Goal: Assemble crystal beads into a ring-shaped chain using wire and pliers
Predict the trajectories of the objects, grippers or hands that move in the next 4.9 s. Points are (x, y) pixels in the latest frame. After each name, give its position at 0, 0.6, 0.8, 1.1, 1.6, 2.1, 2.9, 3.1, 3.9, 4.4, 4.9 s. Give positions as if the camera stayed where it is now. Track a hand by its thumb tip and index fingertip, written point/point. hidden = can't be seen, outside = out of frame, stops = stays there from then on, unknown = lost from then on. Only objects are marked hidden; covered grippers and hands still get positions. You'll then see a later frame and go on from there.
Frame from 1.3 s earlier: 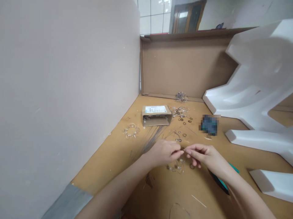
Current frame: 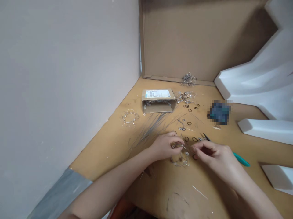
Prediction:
crystal bead and wire chain: (181, 157) (181, 158) (180, 158) (181, 157) (177, 162) (169, 157) (174, 160) (176, 162) (178, 164) (178, 166) (181, 163)
left hand: (181, 148)/(184, 145) (178, 150)/(179, 146) (178, 149)/(179, 146) (178, 150)/(180, 146) (183, 150)/(187, 144) (175, 140)/(177, 141) (175, 139)/(176, 141) (175, 144)/(177, 145) (171, 148)/(172, 151) (174, 148)/(177, 154) (178, 144)/(179, 146)
right hand: (192, 148)/(193, 152) (191, 151)/(190, 154) (190, 152)/(188, 155) (190, 151)/(188, 154) (186, 148)/(184, 149) (181, 152)/(180, 151) (184, 155)/(182, 155) (185, 154)/(182, 154) (184, 152)/(180, 151) (184, 153)/(181, 155) (183, 152)/(181, 152)

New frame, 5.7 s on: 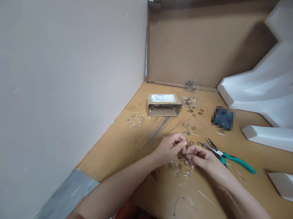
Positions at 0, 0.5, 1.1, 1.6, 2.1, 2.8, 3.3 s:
green and black needle-nose pliers: (222, 160) (222, 160) (240, 163) (222, 175) (222, 176) (221, 178) (218, 185)
crystal bead and wire chain: (182, 165) (180, 165) (179, 166) (180, 170) (179, 172) (177, 174) (178, 176)
left hand: (185, 144)/(186, 146) (184, 145)/(185, 148) (187, 147)/(186, 148) (189, 150)/(188, 152) (189, 152)/(188, 154) stops
right hand: (186, 154)/(186, 154) (220, 169)/(226, 153) (237, 171)/(233, 162) (239, 183)/(218, 170) (235, 184)/(217, 168) (234, 186)/(213, 170) (231, 195)/(205, 178)

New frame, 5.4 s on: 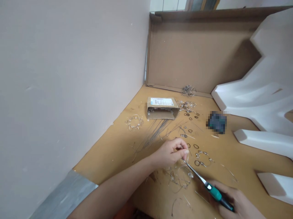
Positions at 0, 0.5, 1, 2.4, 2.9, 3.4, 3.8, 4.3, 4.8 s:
crystal bead and wire chain: (180, 175) (180, 173) (181, 175) (181, 178) (184, 174) (185, 178) (184, 182) (184, 185) (185, 185)
left hand: (189, 152)/(187, 153) (188, 153)/(188, 155) (192, 151)/(187, 151) (193, 154)/(189, 155) (189, 152)/(187, 154) (189, 155)/(188, 156) (192, 155)/(189, 156) (194, 156)/(190, 157) (195, 157)/(190, 158)

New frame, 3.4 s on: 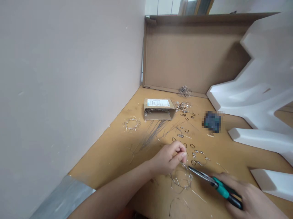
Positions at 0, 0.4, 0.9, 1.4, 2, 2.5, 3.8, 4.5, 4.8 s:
green and black needle-nose pliers: hidden (215, 183) (214, 185) (214, 186) (216, 188) (217, 187) (198, 166) (207, 172) (208, 172)
crystal bead and wire chain: (181, 178) (181, 182) (181, 184) (181, 185) (181, 184) (182, 180) (183, 175) stops
left hand: (186, 155)/(184, 156) (188, 155)/(185, 156) (190, 156)/(186, 157) (191, 157)/(186, 158) (190, 157)/(186, 158) (187, 160)/(187, 162) (185, 157)/(186, 159) stops

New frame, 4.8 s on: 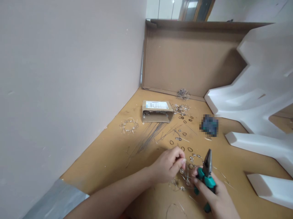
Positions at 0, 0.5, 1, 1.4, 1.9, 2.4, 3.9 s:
green and black needle-nose pliers: (205, 178) (207, 178) (209, 182) (212, 185) (211, 192) (207, 192) (215, 192)
crystal bead and wire chain: (181, 179) (181, 186) (181, 189) (181, 192) (180, 189) (180, 192) (177, 189)
left hand: (184, 161)/(184, 163) (189, 174)/(188, 168) (183, 177)/(187, 176) (188, 178)/(187, 177) (189, 167)/(189, 172) (189, 169)/(189, 173) (186, 166)/(184, 170)
right hand: (193, 175)/(194, 177) (196, 175)/(196, 176) (197, 178)/(197, 179) (199, 182)/(198, 183) (198, 187)/(197, 190) (195, 191)/(193, 192) (226, 199)/(218, 195)

